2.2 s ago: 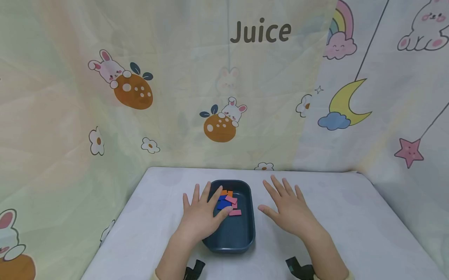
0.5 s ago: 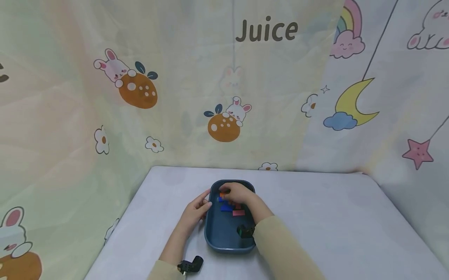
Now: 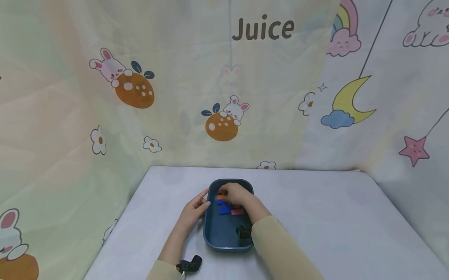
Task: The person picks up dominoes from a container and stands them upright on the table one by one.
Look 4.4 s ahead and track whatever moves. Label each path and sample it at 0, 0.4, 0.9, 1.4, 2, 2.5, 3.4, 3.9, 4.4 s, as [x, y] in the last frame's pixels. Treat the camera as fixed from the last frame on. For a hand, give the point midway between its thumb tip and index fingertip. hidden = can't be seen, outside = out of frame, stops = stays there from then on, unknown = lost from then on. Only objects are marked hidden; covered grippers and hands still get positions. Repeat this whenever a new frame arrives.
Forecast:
orange domino: [222, 197] [221, 198] [222, 194] [239, 182] [275, 198] [275, 202] stops
right hand: [221, 198] [222, 200] [222, 197] [239, 185] [276, 199] [277, 203] [274, 190] [245, 183] [223, 190]

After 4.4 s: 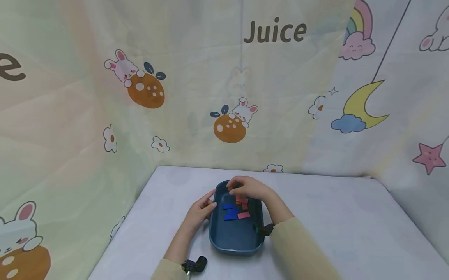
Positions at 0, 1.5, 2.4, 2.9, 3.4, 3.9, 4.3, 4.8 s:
blue domino: [229, 206] [225, 205] [224, 206] [224, 201] [224, 196] [228, 191] [236, 188] [257, 188]
right hand: [230, 191] [224, 205] [225, 208] [224, 203] [226, 198] [229, 193] [238, 191] [258, 189]

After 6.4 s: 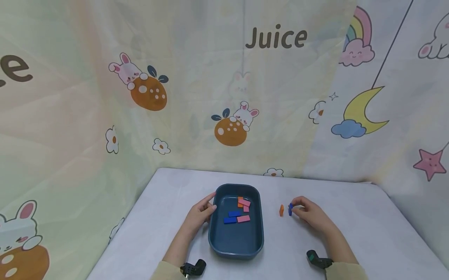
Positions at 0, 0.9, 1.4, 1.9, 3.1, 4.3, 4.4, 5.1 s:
right hand: [294, 208] [294, 208] [292, 199] [268, 191] [228, 207] [227, 212] stops

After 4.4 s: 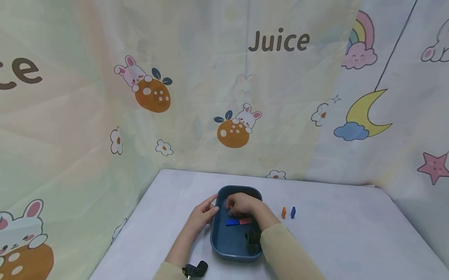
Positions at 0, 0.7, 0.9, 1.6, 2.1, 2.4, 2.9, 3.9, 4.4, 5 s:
blue domino: [234, 215] [230, 211] [229, 210] [233, 201] [245, 195] [263, 192] [291, 197] [305, 211] stops
right hand: [230, 213] [230, 213] [229, 211] [233, 202] [246, 195] [262, 192] [293, 195] [308, 208] stops

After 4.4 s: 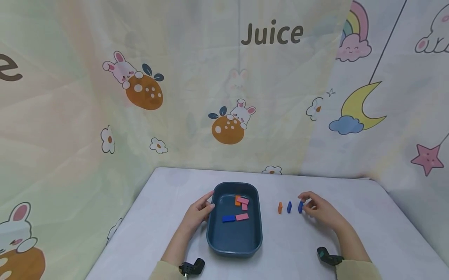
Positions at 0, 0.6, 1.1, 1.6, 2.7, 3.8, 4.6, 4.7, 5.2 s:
right hand: [303, 204] [303, 204] [303, 203] [296, 197] [248, 191] [224, 211] [226, 214] stops

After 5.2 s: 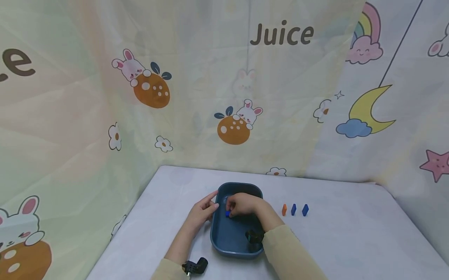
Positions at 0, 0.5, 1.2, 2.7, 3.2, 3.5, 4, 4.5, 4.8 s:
blue domino: [228, 213] [229, 206] [247, 199] [288, 225] stops
right hand: [230, 215] [230, 208] [250, 202] [291, 227] [291, 227] [291, 226] [293, 224] [284, 212] [268, 203]

